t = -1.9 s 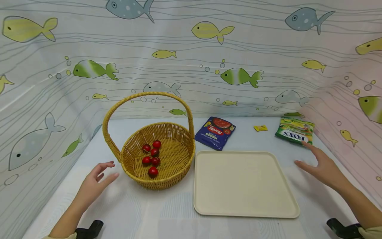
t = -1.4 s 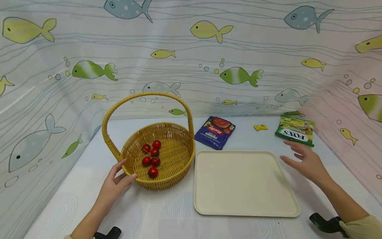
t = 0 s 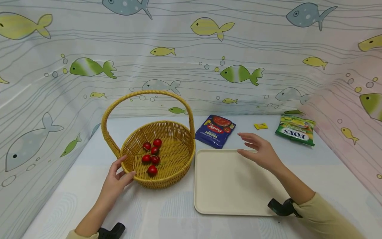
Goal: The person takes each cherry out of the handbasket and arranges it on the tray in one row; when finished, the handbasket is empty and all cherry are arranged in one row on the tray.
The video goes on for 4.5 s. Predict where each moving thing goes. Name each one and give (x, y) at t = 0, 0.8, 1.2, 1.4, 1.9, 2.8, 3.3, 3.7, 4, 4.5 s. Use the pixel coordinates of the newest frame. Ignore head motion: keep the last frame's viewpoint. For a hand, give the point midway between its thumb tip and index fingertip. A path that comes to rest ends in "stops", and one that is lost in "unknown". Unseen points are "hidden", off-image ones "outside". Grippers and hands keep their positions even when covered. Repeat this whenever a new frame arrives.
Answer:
right hand: (235, 143) (209, 139) (195, 139) (188, 140) (172, 140) (150, 127) (148, 124) (150, 129) (152, 139) (155, 146)

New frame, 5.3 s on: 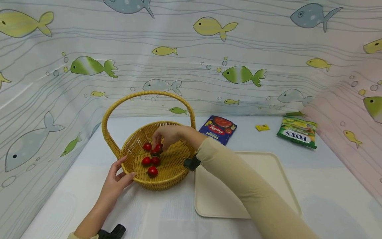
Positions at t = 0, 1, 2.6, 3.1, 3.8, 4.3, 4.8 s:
red cherry: (159, 148) (182, 163) (210, 165) stops
right hand: (156, 151) (179, 165) (208, 168) (209, 168) (209, 166) (207, 154) (190, 148)

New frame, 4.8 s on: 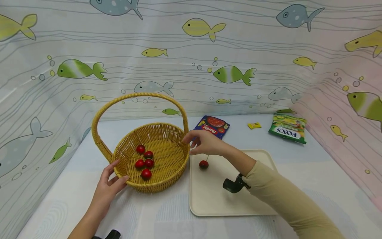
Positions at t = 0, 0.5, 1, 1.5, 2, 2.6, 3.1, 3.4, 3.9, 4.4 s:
right hand: (183, 149) (166, 149) (153, 145) (142, 143) (139, 144) (144, 150) (145, 157) (147, 158) (147, 160) (144, 155)

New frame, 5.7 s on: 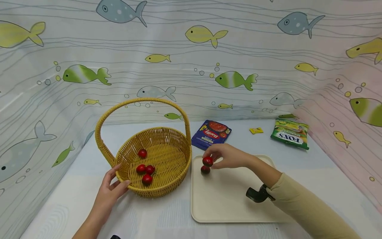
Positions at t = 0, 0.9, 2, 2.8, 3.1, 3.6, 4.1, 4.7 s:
red cherry: (208, 161) (217, 170) stops
right hand: (204, 165) (214, 173) (218, 165) (198, 151) (188, 149) (172, 149) (156, 150) (142, 149)

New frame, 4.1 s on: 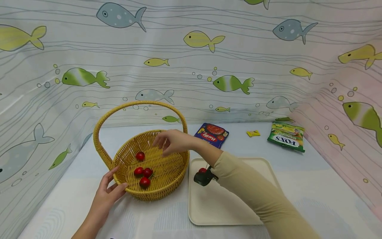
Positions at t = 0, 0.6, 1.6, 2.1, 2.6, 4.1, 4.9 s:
red cherry: (140, 156) (140, 156) (140, 156) (140, 161) (141, 166) (149, 160) (178, 165)
right hand: (154, 152) (140, 151) (138, 156) (138, 160) (137, 167) (146, 162) (176, 167)

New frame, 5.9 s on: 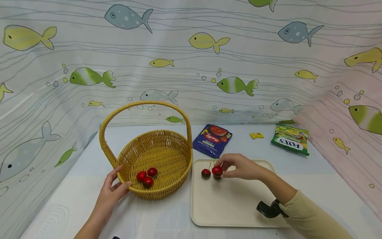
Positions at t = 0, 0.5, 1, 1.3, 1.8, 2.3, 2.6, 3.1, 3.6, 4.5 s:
red cherry: (217, 171) (227, 172) (230, 174) (228, 174) (228, 174) (227, 174) (227, 174) (227, 174) (227, 174) hidden
right hand: (214, 173) (224, 174) (228, 176) (226, 175) (226, 176) (227, 173) (225, 166) (210, 159) (192, 155) (158, 157)

